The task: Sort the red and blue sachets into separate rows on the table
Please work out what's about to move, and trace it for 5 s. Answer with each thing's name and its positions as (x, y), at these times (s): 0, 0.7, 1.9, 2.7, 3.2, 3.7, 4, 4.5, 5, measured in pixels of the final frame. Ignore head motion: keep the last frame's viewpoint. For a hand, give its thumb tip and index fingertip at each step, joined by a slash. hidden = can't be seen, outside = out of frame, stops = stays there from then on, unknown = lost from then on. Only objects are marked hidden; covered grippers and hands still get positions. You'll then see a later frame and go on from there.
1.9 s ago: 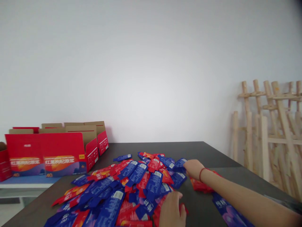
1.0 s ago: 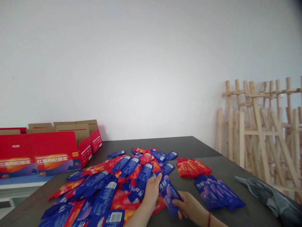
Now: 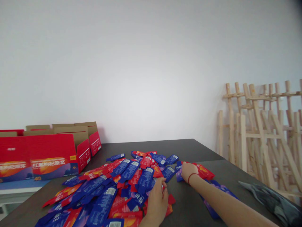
blue sachet: (180, 172) hidden (185, 172) (185, 175) (204, 199) (203, 201) (203, 201) hidden hidden
blue sachet: (168, 173) (168, 174) (176, 200) (173, 202) (173, 201) (171, 201) (170, 207) (190, 192) hidden
left hand: (164, 191)/(167, 182) (163, 190)/(167, 182) (168, 189)/(161, 174) (166, 186)/(163, 177) (164, 185)/(160, 176) (167, 185)/(167, 181) (166, 182)/(165, 185) (159, 178)/(158, 172) (161, 182)/(163, 176)
right hand: (178, 171)/(180, 166) (178, 177)/(170, 170) (179, 197)/(176, 202) (187, 176)/(186, 171) (208, 200)/(202, 190) (170, 202)/(167, 199) (171, 212)/(168, 201) (194, 200)/(189, 182) unknown

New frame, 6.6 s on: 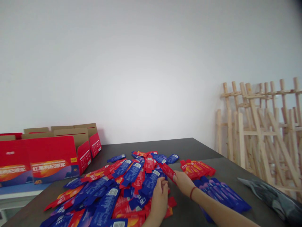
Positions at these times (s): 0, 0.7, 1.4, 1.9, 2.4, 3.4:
red sachet: (169, 172) (171, 202) (175, 180) (170, 193) (184, 170) (182, 173)
left hand: (166, 183)/(166, 179) (167, 180)/(169, 181) (165, 178)/(161, 173) (162, 177)/(166, 188) (158, 177)/(164, 178) (159, 179)/(166, 182)
right hand: (175, 178)/(171, 175) (177, 208)/(175, 205) (179, 185)/(180, 184) (175, 198)/(175, 198) (180, 170)/(181, 168) (171, 161)/(169, 159)

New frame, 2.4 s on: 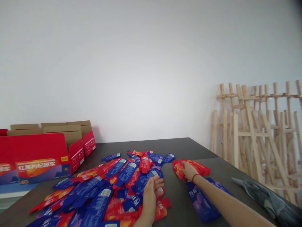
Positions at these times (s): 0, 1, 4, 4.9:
blue sachet: (168, 158) (165, 159) (180, 224) (187, 193)
left hand: (153, 177)/(159, 178) (154, 179)/(161, 182) (163, 192)/(170, 187) (164, 193)/(168, 186)
right hand: (176, 170)/(176, 167) (167, 161)/(165, 158) outside/(186, 224) (188, 205)/(180, 193)

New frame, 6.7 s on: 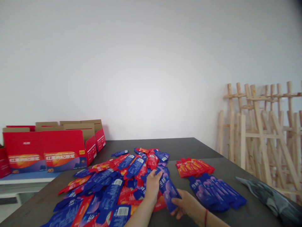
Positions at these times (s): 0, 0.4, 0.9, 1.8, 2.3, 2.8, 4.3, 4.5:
blue sachet: (168, 191) (178, 200) (191, 214) (195, 192) (195, 193) (195, 193) hidden hidden
blue sachet: (152, 178) (152, 178) (152, 178) (158, 179) (162, 180) (163, 196) (192, 195) (192, 196)
right hand: (169, 201)/(168, 197) (181, 208)/(179, 206) outside/(191, 215) (202, 194)/(198, 188) (164, 184)/(161, 182) (162, 196)/(160, 197) (201, 196)/(197, 181) unknown

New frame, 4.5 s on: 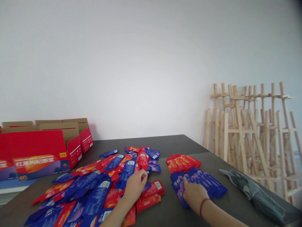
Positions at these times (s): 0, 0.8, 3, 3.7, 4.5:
red sachet: (143, 160) (143, 160) (171, 165) (172, 164) (174, 164)
left hand: (145, 179)/(147, 180) (144, 179)/(147, 181) (143, 170)/(144, 168) (144, 170)/(144, 168) (147, 175)/(149, 172)

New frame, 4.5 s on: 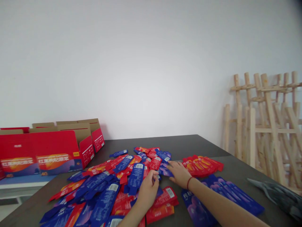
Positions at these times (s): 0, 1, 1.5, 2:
blue sachet: (166, 170) (162, 195) (163, 186) (164, 195)
left hand: (157, 179)/(159, 176) (161, 178)/(159, 176) (150, 168)/(152, 169) unknown
right hand: (171, 177)/(167, 167) (164, 195)/(161, 194) (171, 198)/(164, 189) (169, 198)/(166, 185)

